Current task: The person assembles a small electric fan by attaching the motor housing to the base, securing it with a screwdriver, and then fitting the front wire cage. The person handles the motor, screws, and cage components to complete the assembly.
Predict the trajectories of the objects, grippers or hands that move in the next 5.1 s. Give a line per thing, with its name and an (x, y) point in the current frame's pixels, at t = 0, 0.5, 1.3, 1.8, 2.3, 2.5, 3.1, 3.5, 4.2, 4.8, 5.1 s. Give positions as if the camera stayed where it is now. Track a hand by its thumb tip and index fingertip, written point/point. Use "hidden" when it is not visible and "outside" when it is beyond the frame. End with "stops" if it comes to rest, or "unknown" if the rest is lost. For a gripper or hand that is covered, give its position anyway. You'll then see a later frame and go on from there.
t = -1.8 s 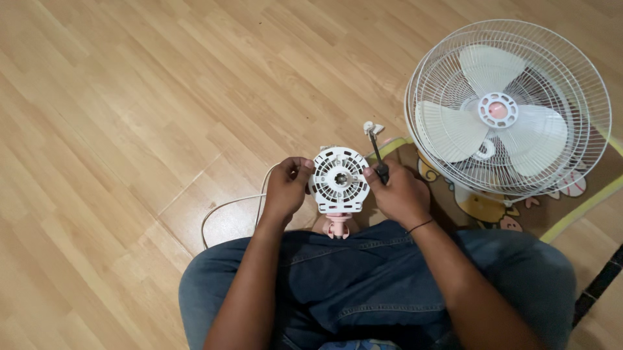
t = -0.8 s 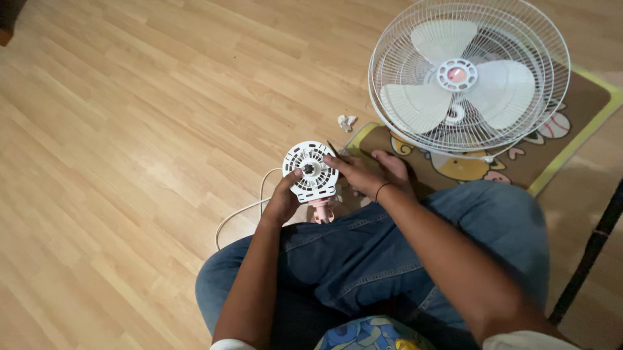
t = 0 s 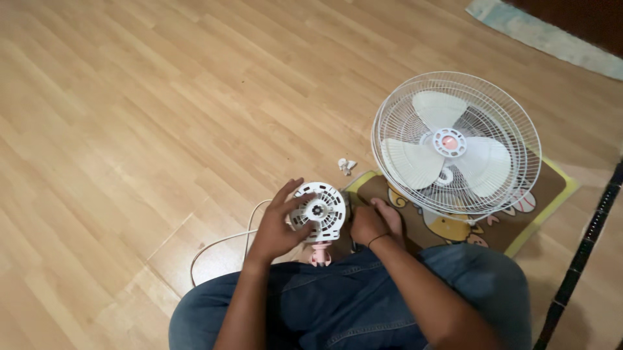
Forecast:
white wire fan guard with open hub: (449, 143) (449, 143) (449, 143) (449, 143) (449, 143) (449, 143) (449, 143) (449, 143) (449, 143) (459, 142) (461, 141)
left hand: (313, 225)/(312, 196) (317, 223)/(300, 186) (315, 225)/(300, 184) (311, 221)/(306, 196) (299, 212)/(298, 206) (277, 195)/(276, 187) (280, 191)/(276, 187) (279, 185)/(282, 187) (418, 171)/(400, 169) (387, 160)/(378, 147) (393, 150)/(384, 140)
right hand: (349, 221)/(350, 219) (313, 223)/(313, 203) (314, 224)/(315, 203) (326, 231)/(327, 229) (347, 195)/(347, 194) (340, 192)/(340, 188) (333, 188)/(336, 189) (367, 169)/(363, 170) (507, 188)/(528, 182) (521, 190)/(529, 183) (522, 192)/(531, 183)

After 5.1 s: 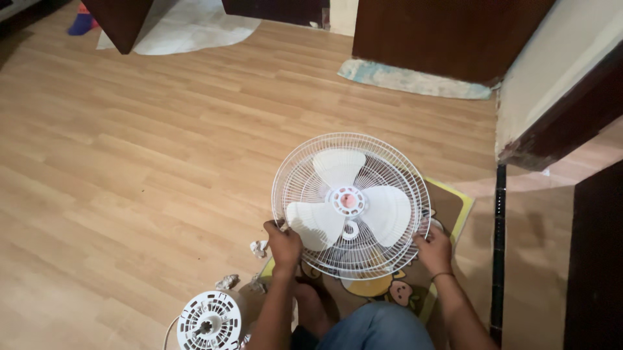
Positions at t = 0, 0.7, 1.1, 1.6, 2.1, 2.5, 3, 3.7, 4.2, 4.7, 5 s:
white wire fan guard with open hub: (348, 201) (333, 197) (216, 337) outside outside (202, 339) (202, 341) (205, 339) (197, 343) (197, 348) (197, 348)
left hand: (288, 229)/(278, 222) (237, 280)/(216, 255) outside outside outside outside outside outside/(183, 320) outside/(177, 327) outside/(166, 319) outside
right hand: (413, 233)/(418, 222) (440, 231)/(437, 210) (343, 272)/(334, 252) (282, 281)/(275, 262) (285, 265)/(278, 249) (287, 264)/(282, 251) (284, 269)/(279, 258) outside/(217, 306) outside/(212, 299) outside/(197, 300) (301, 293)/(296, 254)

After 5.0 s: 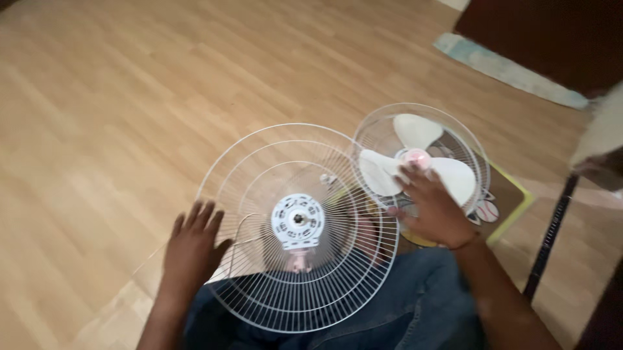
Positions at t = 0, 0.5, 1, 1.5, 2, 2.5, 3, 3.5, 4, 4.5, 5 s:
white plastic locking nut: (414, 190) (414, 190) (429, 201) (311, 223) (291, 223) stops
left hand: (231, 240)/(220, 211) (256, 245)/(243, 249) (283, 241)/(275, 220) (291, 251)/(283, 215) (294, 243)/(281, 213) (294, 242)/(281, 217) (290, 242)/(283, 213) (299, 243)/(279, 225) (295, 243)/(282, 212) (300, 248)/(282, 219) (295, 242)/(283, 211)
right hand: (394, 212)/(399, 179) (422, 203)/(430, 188) (419, 203)/(436, 201) (313, 246)/(308, 208) (299, 242)/(287, 208) (302, 239)/(284, 211) (301, 240)/(287, 209) (305, 234)/(286, 205) (302, 239)/(292, 211) (305, 234)/(285, 210) (302, 241)/(297, 211)

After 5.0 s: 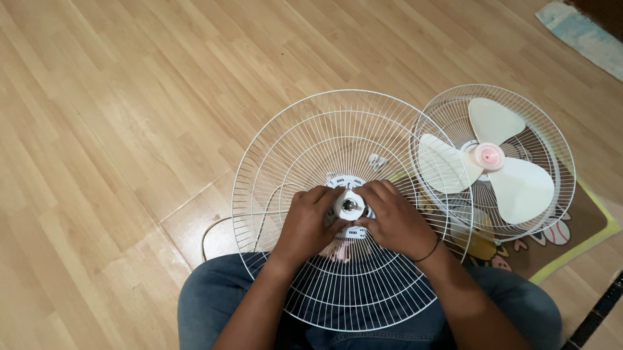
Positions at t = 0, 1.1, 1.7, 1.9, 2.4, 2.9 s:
left hand: (350, 225)/(343, 190) (311, 200)/(314, 165) (345, 229)/(335, 173) (312, 197)/(317, 164) (321, 203)/(320, 166) (347, 237)/(339, 179)
right hand: (355, 224)/(355, 192) (377, 220)/(369, 215) (374, 227)/(363, 199) (380, 222)/(371, 202) (361, 223)/(363, 198) (363, 229)/(361, 194)

